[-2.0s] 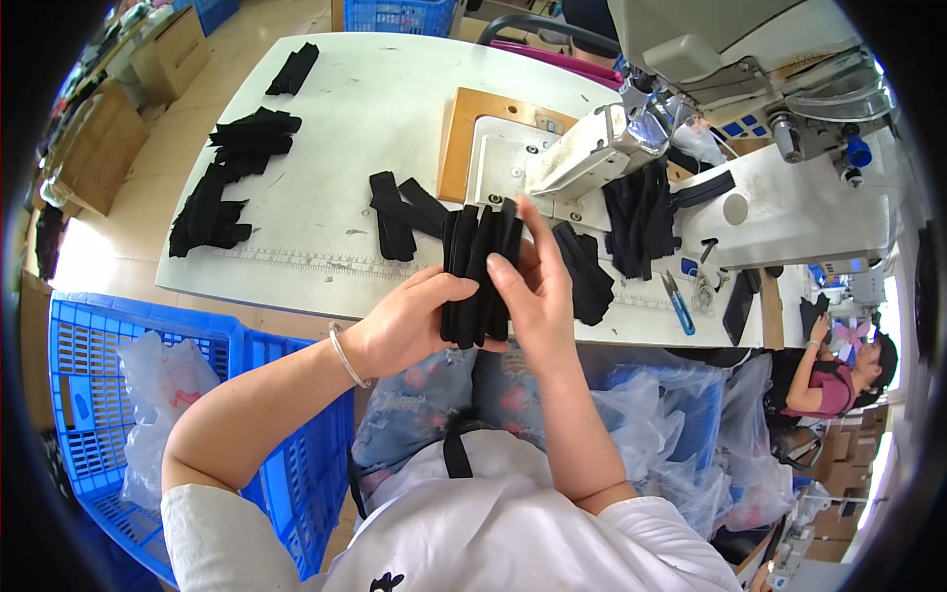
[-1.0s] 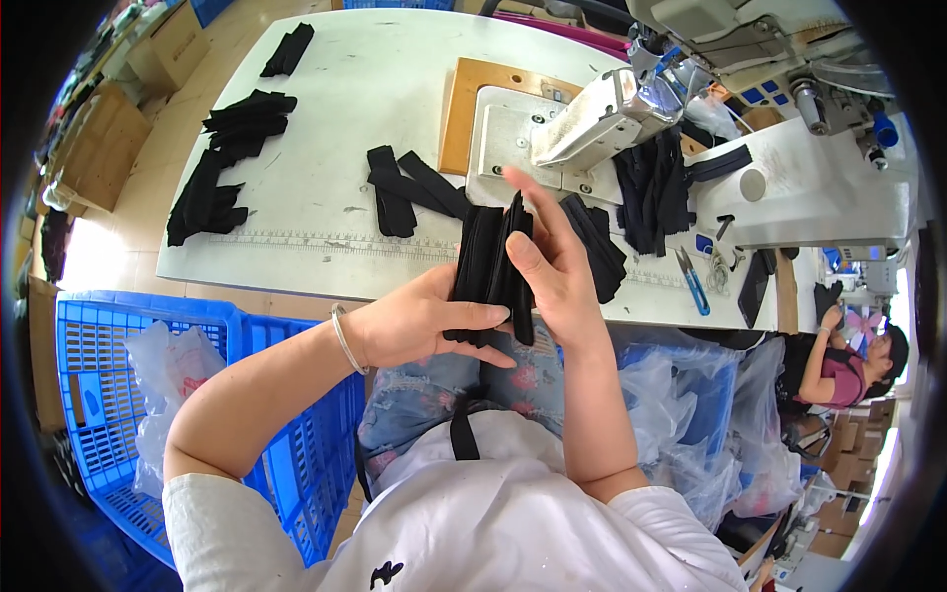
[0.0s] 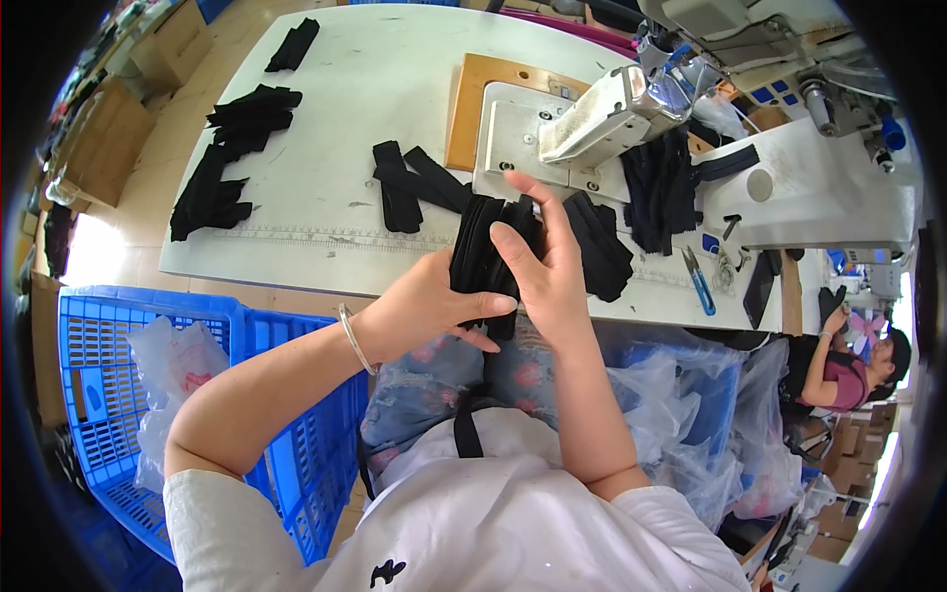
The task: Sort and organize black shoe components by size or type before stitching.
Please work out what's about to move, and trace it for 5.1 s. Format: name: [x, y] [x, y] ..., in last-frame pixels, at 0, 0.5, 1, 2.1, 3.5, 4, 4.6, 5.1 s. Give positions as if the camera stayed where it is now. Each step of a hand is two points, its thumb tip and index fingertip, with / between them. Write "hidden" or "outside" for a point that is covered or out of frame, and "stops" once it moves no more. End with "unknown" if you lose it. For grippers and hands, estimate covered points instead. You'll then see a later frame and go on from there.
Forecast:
stack of black fabric strips: [493, 263] [498, 260] [491, 268] [492, 253] [497, 253] [496, 247] stops
left hand: [509, 295]/[501, 279] [506, 273]/[501, 265] [515, 319]/[511, 298] [511, 296]/[521, 277] [509, 289]/[531, 272] [512, 299]/[524, 271] [516, 296]/[522, 267] [516, 309]/[518, 268]
right hand: [501, 224]/[513, 178] [498, 227]/[517, 184] [517, 236]/[513, 168] [537, 257]/[540, 247] [522, 265]/[542, 232] [500, 267]/[520, 243] [509, 262]/[527, 238] [501, 264]/[518, 249]

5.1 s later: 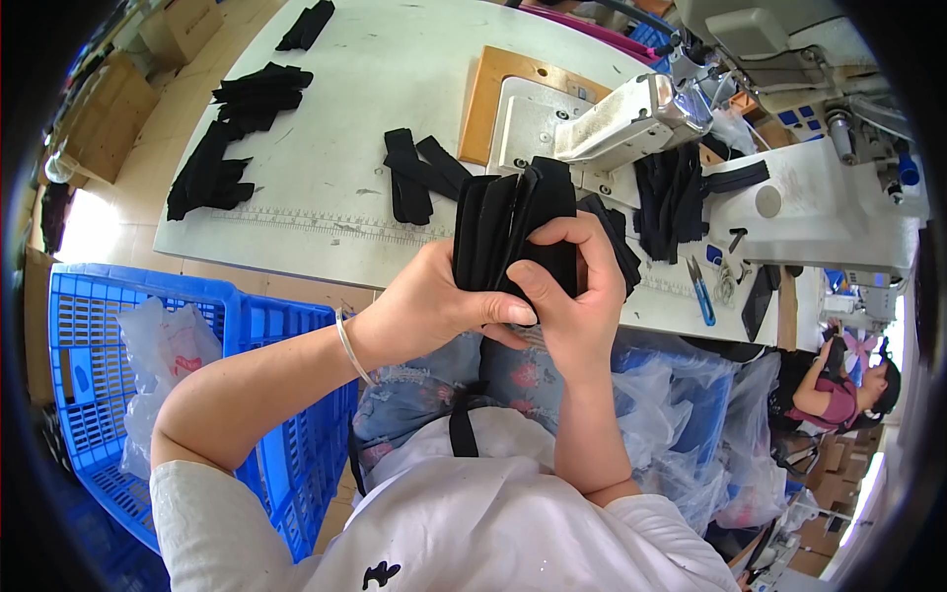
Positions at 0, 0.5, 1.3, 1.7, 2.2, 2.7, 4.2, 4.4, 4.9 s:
stack of black fabric strips: [513, 237] [518, 236] [518, 236] [520, 233] [520, 232] [518, 228] [512, 216] stops
left hand: [533, 309]/[534, 267] [522, 280]/[535, 265] [528, 294]/[520, 270] [540, 313]/[516, 266] [539, 297]/[531, 265] [537, 295]/[529, 264] [544, 332]/[508, 228] [546, 334]/[509, 225] [546, 321]/[504, 230]
right hand: [519, 261]/[537, 247] [513, 267]/[538, 242] [514, 256]/[538, 235] [503, 262]/[528, 236] [501, 269]/[523, 244] [507, 262]/[522, 240] [496, 255]/[513, 235] [488, 258]/[502, 240] [501, 249]/[527, 218]

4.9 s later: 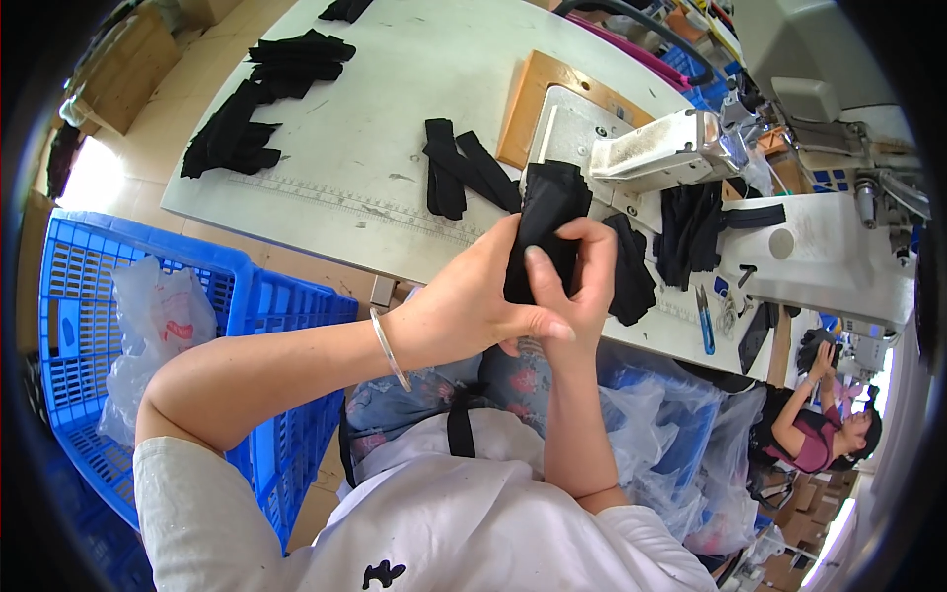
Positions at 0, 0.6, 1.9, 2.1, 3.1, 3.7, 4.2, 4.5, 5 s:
stack of black fabric strips: [547, 225] [571, 303] [574, 294] [568, 277] [451, 201] [442, 193] [494, 276] [509, 348] [540, 370]
small bunch of black fabric strips: [462, 167] [462, 167] [426, 170] [427, 164] hidden hidden hidden hidden hidden
left hand: [572, 333]/[534, 236] [574, 346]/[567, 338] [568, 355]/[569, 336] [566, 341]/[565, 324] [456, 291]/[517, 258] [450, 186]/[462, 179] [494, 292]/[506, 266] [480, 401]/[481, 382] [519, 408]/[533, 346]
right hand: [532, 256]/[561, 229] [519, 197]/[521, 174] [432, 198]/[450, 164] [440, 199]/[455, 169] [469, 180]/[463, 160] [618, 339]/[670, 290] [641, 405]/[706, 359] [517, 336]/[567, 259] [565, 341]/[570, 327]

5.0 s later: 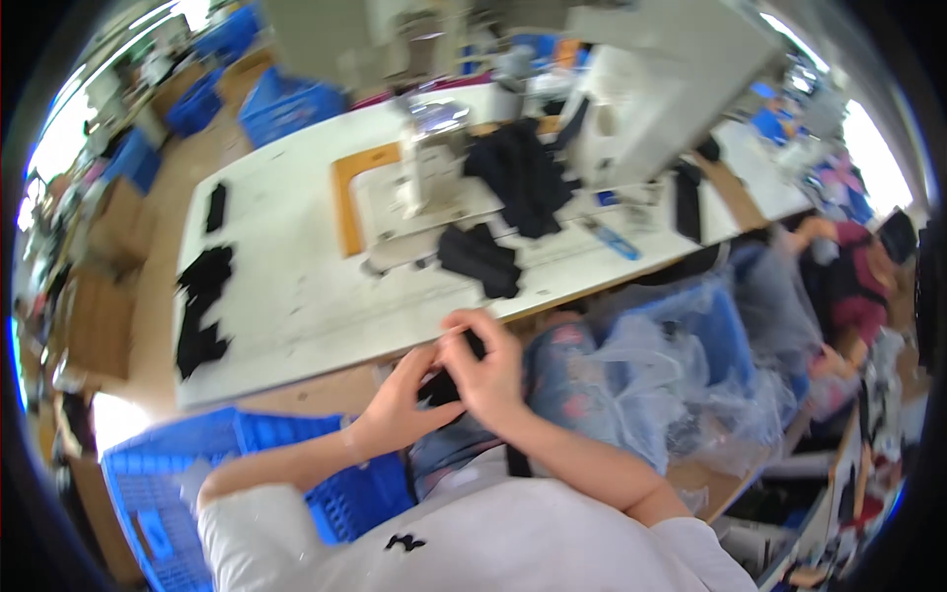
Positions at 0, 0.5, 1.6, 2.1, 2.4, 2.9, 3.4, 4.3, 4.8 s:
stack of black fabric strips: [451, 370] [431, 376] [236, 190] [204, 185] [200, 188] [227, 299] [467, 286] [637, 212] [649, 220]
left hand: [459, 408]/[446, 358] [436, 401]/[429, 371] [243, 178]/[239, 186] [206, 171]/[201, 181] [189, 171]/[188, 182] [231, 278]/[213, 258] [474, 317]/[466, 229] [651, 211]/[620, 175] [660, 219]/[633, 180]
right hand: [449, 338]/[446, 326] [416, 348]/[423, 323] [660, 406]/[662, 399] [655, 415]/[656, 412] [655, 415]/[656, 411] [655, 414]/[656, 413] [670, 383]/[671, 379] [666, 391]/[666, 389] [678, 245]/[684, 229]

